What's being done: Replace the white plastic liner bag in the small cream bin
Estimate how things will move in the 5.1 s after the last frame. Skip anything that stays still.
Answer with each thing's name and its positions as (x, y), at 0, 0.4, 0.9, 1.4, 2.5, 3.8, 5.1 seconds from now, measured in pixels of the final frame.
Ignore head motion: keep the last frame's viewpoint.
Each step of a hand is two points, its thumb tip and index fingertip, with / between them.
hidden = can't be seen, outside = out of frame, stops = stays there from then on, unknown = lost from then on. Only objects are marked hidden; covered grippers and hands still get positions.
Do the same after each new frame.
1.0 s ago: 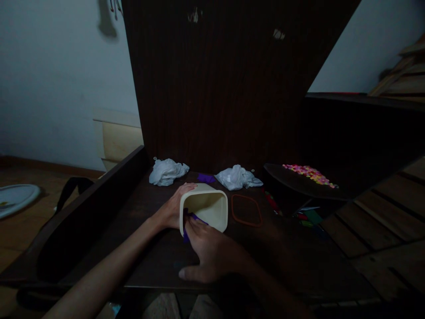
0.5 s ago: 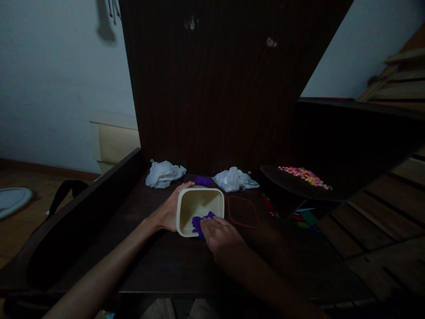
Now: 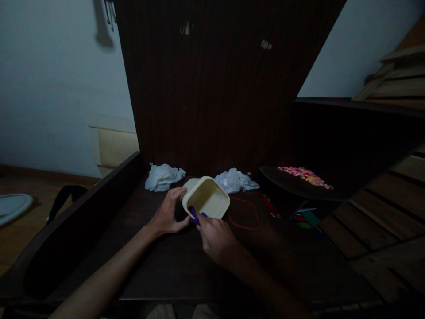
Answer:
small cream plastic bin: (205, 198) (201, 206) (200, 207) (200, 211) stops
purple cleaning cloth: (196, 215) (184, 222) (192, 230) (195, 209) (195, 211) (195, 211) hidden
left hand: (189, 215)/(187, 189) (193, 213)/(188, 189) (194, 227)/(189, 188) (196, 232)/(192, 192) stops
right hand: (202, 232)/(192, 211) (179, 228)/(179, 212) (184, 266)/(191, 218) (183, 261)/(190, 226) (190, 262)/(188, 217) (191, 263)/(191, 227) (188, 261)/(190, 236)

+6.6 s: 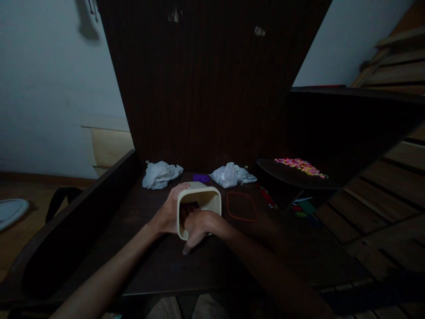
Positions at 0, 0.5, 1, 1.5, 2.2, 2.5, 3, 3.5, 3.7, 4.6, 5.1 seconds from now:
small cream plastic bin: (199, 208) (196, 206) (197, 205) (204, 196) (196, 202) (196, 204) stops
purple cleaning cloth: (195, 223) (189, 224) (198, 221) (193, 213) (182, 225) (197, 221) (197, 209) (190, 214) (187, 216) (191, 220) (193, 222)
left hand: (195, 231)/(188, 190) (189, 231)/(188, 189) (192, 225)/(189, 184) (189, 216)/(186, 186) (190, 214)/(183, 185) (193, 222)/(184, 187) (194, 225)/(189, 192) (192, 224)/(184, 193) (190, 223)/(183, 191) (192, 229)/(183, 188) (192, 227)/(185, 188)
right hand: (185, 257)/(187, 228) (191, 267)/(185, 225) (204, 228)/(199, 222) (198, 227)/(191, 213) (171, 255)/(179, 210) (181, 249)/(198, 218) (180, 253)/(190, 211) (164, 253)/(165, 216) (169, 279)/(173, 216) (170, 256)/(171, 218) (188, 289)/(189, 221)

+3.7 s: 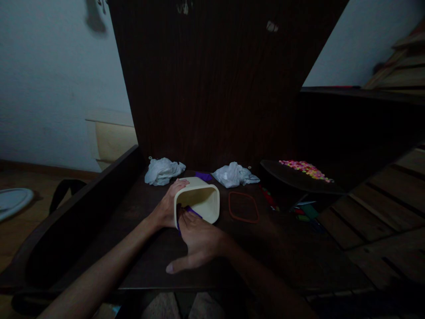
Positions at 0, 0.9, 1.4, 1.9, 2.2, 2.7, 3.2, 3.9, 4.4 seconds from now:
purple cleaning cloth: (189, 214) (192, 217) (194, 220) (189, 212) (187, 209) (201, 217) (194, 202) (203, 216) (195, 203)
left hand: (191, 221)/(185, 188) (193, 227)/(186, 186) (193, 225)/(188, 185) (193, 232)/(190, 189) (194, 228)/(189, 188) (195, 229)/(193, 188) (194, 229)/(190, 189) (193, 225)/(189, 185) (194, 229)/(190, 189)
right hand: (169, 275)/(174, 213) (171, 252)/(172, 214) (187, 287)/(190, 219) (182, 252)/(188, 228) (172, 257)/(173, 216) (190, 267)/(197, 217) (176, 248)/(181, 213) (185, 264)/(198, 217) (182, 253)/(186, 206)

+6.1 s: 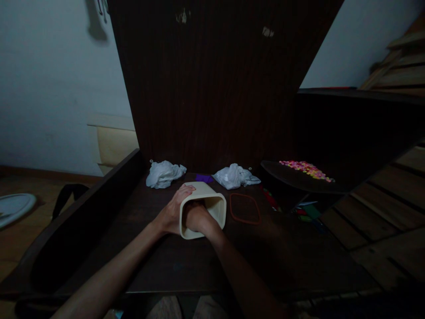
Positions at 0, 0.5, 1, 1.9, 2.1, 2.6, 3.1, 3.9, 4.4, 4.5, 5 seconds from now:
small cream plastic bin: (202, 208) (201, 208) (201, 208) (201, 207) (201, 207) (203, 209) (201, 208) (201, 207) (204, 202) (206, 198) (202, 199)
purple cleaning cloth: (201, 215) (202, 219) (203, 223) (195, 215) (193, 213) (204, 220) (198, 204) (193, 226) (198, 215) (198, 213) (184, 217)
left hand: (196, 232)/(192, 195) (195, 229)/(191, 193) (196, 232)/(191, 190) (196, 233)/(191, 193) (195, 234)/(191, 191) (196, 233)/(194, 193) (196, 235)/(192, 194) (195, 233)/(192, 191) (194, 219)/(185, 181) (193, 215)/(186, 184) (194, 211)/(190, 190)
right hand: (182, 217)/(178, 208) (182, 222)/(180, 223) (193, 258)/(199, 224) (174, 261)/(183, 227) (172, 284)/(176, 215) (206, 283)/(199, 222) (191, 254)/(187, 212) (203, 280)/(189, 226) (205, 237)/(195, 213) (204, 230)/(193, 209) (179, 225)/(180, 208)

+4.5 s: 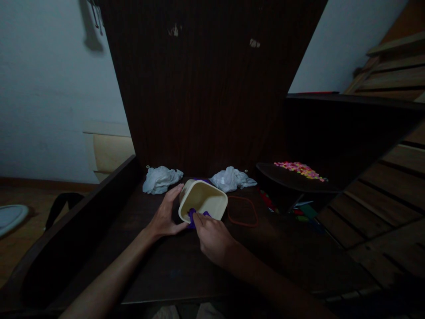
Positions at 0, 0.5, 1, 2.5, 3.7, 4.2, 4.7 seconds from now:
small cream plastic bin: (203, 202) (199, 203) (197, 204) (199, 209) (200, 213) stops
purple cleaning cloth: (195, 217) (181, 222) (176, 224) hidden hidden (200, 214) (200, 215)
left hand: (190, 220)/(182, 189) (191, 216)/(186, 195) (191, 218)/(185, 192) (196, 232)/(189, 197) (196, 236)/(190, 198) (196, 234)/(190, 198) (197, 237)/(192, 199)
right hand: (201, 235)/(190, 213) (176, 230)/(176, 213) (164, 252)/(181, 209) (168, 259)/(171, 224) (182, 267)/(186, 215) (175, 248)/(189, 214) (194, 227)/(192, 222)

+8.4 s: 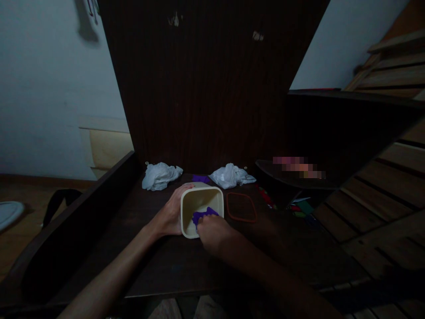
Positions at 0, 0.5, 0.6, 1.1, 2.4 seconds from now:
small cream plastic bin: (202, 210) (202, 211) (202, 211) (200, 209) (213, 209)
purple cleaning cloth: (203, 215) (200, 219) (199, 220) (195, 225) hidden
left hand: (197, 230)/(194, 189) (196, 231)/(194, 191) (196, 229)/(193, 190) (195, 229)/(192, 188) (206, 223)/(213, 186)
right hand: (204, 233)/(201, 237) (188, 219)/(186, 219) (189, 221)/(187, 221) (199, 244)/(191, 230) (202, 207)/(199, 208)

